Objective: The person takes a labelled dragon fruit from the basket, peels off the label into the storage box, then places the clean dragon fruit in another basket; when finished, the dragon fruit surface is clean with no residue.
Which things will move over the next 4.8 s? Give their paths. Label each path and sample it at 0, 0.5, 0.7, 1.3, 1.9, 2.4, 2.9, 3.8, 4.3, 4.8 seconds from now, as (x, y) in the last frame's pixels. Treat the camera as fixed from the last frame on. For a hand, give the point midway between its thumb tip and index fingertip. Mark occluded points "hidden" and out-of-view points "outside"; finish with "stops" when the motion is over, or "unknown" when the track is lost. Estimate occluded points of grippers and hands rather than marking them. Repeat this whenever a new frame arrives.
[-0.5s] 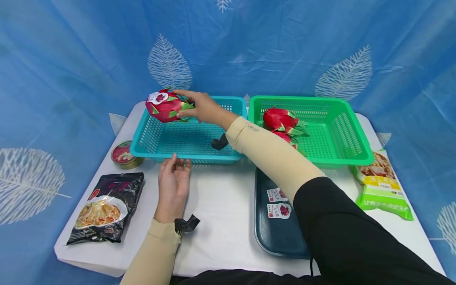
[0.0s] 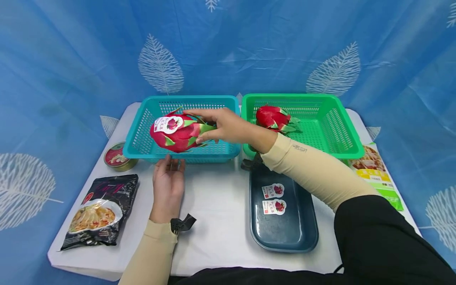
red dragon fruit: (176, 133) (194, 167) (198, 179) (203, 188) (206, 190) stops
white and red fruit label sticker: (168, 124) (187, 159) (192, 173) (195, 184) (195, 187) (196, 187) (202, 181) (205, 186) stops
left hand: (167, 156) (166, 156) (167, 156) (167, 155) (168, 155) (175, 157) (208, 182) (212, 186) stops
right hand: (190, 126) (210, 160) (214, 172) (215, 182) (214, 184) (214, 183) (219, 179) (213, 185) stops

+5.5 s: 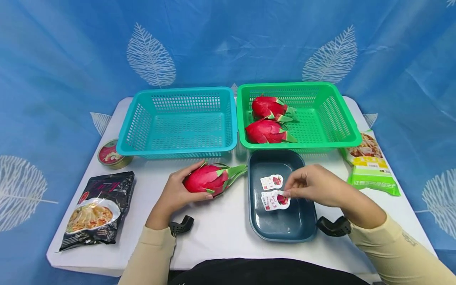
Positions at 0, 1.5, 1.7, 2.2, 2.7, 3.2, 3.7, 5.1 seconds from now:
red dragon fruit: (207, 180) (207, 179) (204, 179) (202, 153) (292, 110) (312, 118) (316, 125) (317, 133)
white and red fruit label sticker: (276, 199) (276, 216) stops
left hand: (209, 179) (208, 176) (205, 174) (202, 145) (292, 98) (315, 108) (323, 122) (228, 128)
right hand: (284, 196) (326, 149) (327, 146) (328, 147) (327, 148) (328, 147) (326, 148) (324, 149)

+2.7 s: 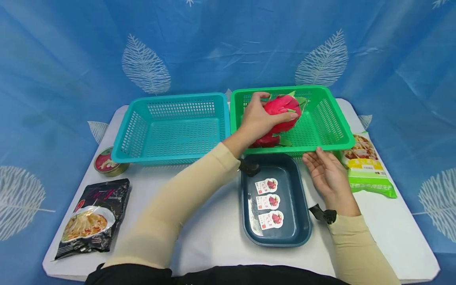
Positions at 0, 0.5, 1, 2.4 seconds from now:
red dragon fruit: (282, 113) (305, 121) (309, 127) (310, 135)
left hand: (282, 102) (307, 111) (316, 124) (220, 133)

